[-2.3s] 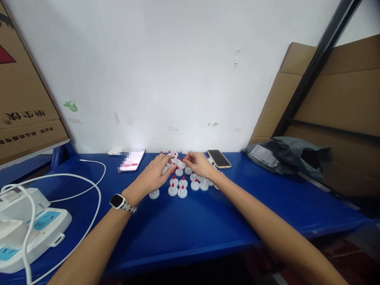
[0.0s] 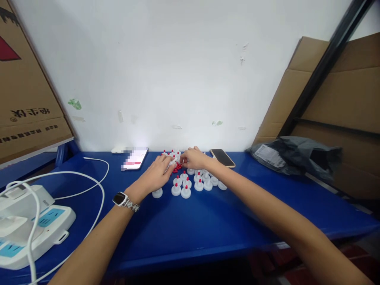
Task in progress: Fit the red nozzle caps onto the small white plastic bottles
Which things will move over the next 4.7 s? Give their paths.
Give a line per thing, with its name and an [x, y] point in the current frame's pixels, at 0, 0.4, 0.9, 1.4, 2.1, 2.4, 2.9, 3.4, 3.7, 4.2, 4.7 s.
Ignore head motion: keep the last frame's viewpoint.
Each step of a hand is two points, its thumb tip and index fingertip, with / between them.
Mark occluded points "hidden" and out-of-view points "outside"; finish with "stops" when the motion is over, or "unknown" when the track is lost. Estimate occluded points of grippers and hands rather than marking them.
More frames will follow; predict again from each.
white plastic nozzle top: [175, 159] [175, 161] [179, 164] [185, 148] [184, 154] hidden hidden hidden hidden hidden hidden
white plastic nozzle top: hidden hidden hidden [180, 161] [172, 163] [171, 163] [176, 159] [178, 161] [178, 160] [180, 162] [183, 163]
left hand: [176, 164]/[176, 163] [177, 164]/[177, 165] [182, 169]/[183, 166] [181, 163]/[175, 143] [175, 163]/[177, 161] [173, 163]/[175, 160] [176, 163]/[177, 157] [179, 166]/[179, 162] [179, 164]/[179, 160] [181, 166]/[183, 161] [173, 159]/[175, 154]
right hand: [182, 165]/[183, 165] [181, 161]/[181, 160] [182, 159]/[185, 159] [187, 145]/[192, 147] [182, 149]/[183, 148] [179, 148]/[179, 148] [182, 151]/[180, 156] [186, 156]/[187, 153] [180, 152]/[182, 153] [181, 158]/[187, 160] [186, 159]/[187, 161]

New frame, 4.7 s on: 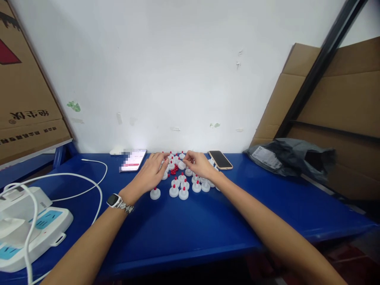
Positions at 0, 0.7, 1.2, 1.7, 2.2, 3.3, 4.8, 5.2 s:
white plastic nozzle top: [181, 165] [182, 156] hidden hidden hidden hidden hidden hidden
white plastic nozzle top: hidden hidden hidden [174, 162] [176, 163] [179, 166] [180, 155] hidden
left hand: [171, 161]/[172, 156] [171, 165]/[175, 167] [173, 167]/[176, 168] [176, 164]/[175, 160] [176, 168]/[175, 166] [181, 170]/[183, 167] [174, 168]/[177, 166] [178, 170]/[180, 169]
right hand: [184, 161]/[185, 163] [181, 155]/[182, 157] [175, 148]/[175, 147] [177, 153]/[176, 156] [182, 175]/[182, 174] [183, 159]/[185, 161] [179, 149]/[177, 150] [190, 146]/[189, 147]

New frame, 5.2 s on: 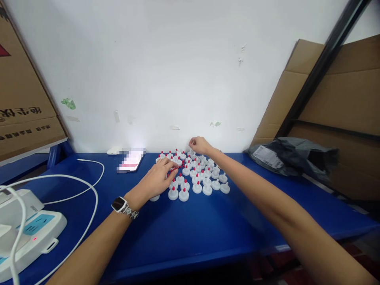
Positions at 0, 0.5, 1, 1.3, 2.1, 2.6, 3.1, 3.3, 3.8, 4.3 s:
white plastic nozzle top: hidden hidden [189, 154] [178, 157] [176, 164] [175, 162] [177, 162] [177, 161] [179, 164] [187, 171]
left hand: [178, 170]/[180, 169] [180, 170]/[182, 168] [180, 167]/[182, 166] [180, 166]/[179, 152] [177, 169]/[179, 165] [179, 166]/[178, 164] [178, 165]/[181, 162] [179, 165]/[181, 164] [182, 165]/[183, 168] [184, 174]/[183, 178]
right hand: [190, 146]/[189, 146] [193, 151]/[192, 151] [189, 150]/[188, 150] [183, 151]/[182, 152] [187, 160]/[186, 161] [179, 156]/[181, 157] [182, 156]/[189, 159] [182, 156]/[190, 160] [182, 161]/[189, 163] [191, 167]/[194, 168]

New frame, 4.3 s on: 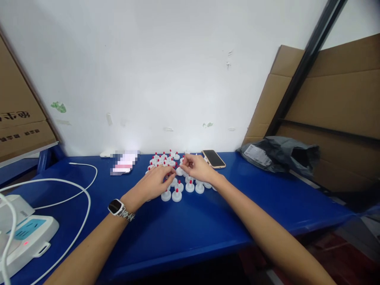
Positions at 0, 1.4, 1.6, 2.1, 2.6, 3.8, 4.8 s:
white plastic nozzle top: hidden [169, 161] [168, 162] [171, 162] [173, 165] [177, 158] hidden
left hand: [176, 175]/[175, 178] [171, 163]/[170, 165] [171, 166]/[170, 165] [174, 167]/[173, 167] [177, 170]/[178, 165] [173, 165]/[174, 157] [175, 162]/[175, 155]
right hand: [183, 167]/[186, 168] [177, 157]/[178, 159] [176, 163]/[178, 162] [175, 155]/[176, 157] [176, 156]/[180, 159] [178, 155]/[177, 156] [183, 148]/[182, 149]

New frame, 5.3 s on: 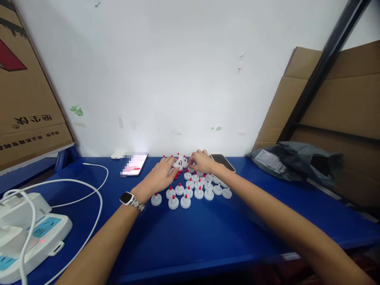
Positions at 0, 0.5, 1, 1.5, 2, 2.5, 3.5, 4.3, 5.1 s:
white plastic nozzle top: [179, 164] [180, 164] [182, 165] [187, 167] [189, 166] [192, 152] hidden hidden hidden
white plastic nozzle top: hidden hidden hidden hidden hidden hidden [193, 160] [179, 166] [184, 167]
left hand: [180, 167]/[179, 164] [182, 168]/[181, 166] [185, 170]/[184, 168] [190, 171]/[190, 170] [192, 170]/[190, 173] [186, 168]/[184, 160] [190, 170]/[188, 158] [181, 170]/[180, 169] [186, 170]/[184, 172]
right hand: [191, 165]/[191, 167] [187, 166]/[189, 166] [188, 155]/[190, 158] [191, 159]/[195, 162] [190, 156]/[197, 163] [194, 149]/[195, 150] [197, 156]/[196, 157] [184, 169]/[187, 165] [187, 160]/[191, 168]

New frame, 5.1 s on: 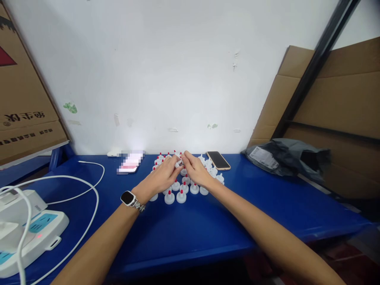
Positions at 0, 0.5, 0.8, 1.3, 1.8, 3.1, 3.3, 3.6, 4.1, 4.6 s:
white plastic nozzle top: hidden hidden hidden hidden [205, 172] [169, 163] [174, 162] [179, 164] stops
left hand: [181, 167]/[179, 169] [175, 162]/[175, 152] [176, 164]/[176, 160] [182, 166]/[184, 165] [187, 171]/[188, 171] [174, 166]/[171, 168] [178, 167]/[176, 167] [183, 168]/[181, 170] [183, 166]/[183, 167] [183, 165]/[183, 167]
right hand: [182, 156]/[186, 164] [182, 153]/[185, 158] [183, 160]/[185, 163] [197, 156]/[196, 158] [203, 169]/[203, 170] [177, 163]/[177, 163] [180, 155]/[180, 154] [180, 156]/[183, 158] [182, 155]/[188, 161] [181, 156]/[187, 161]

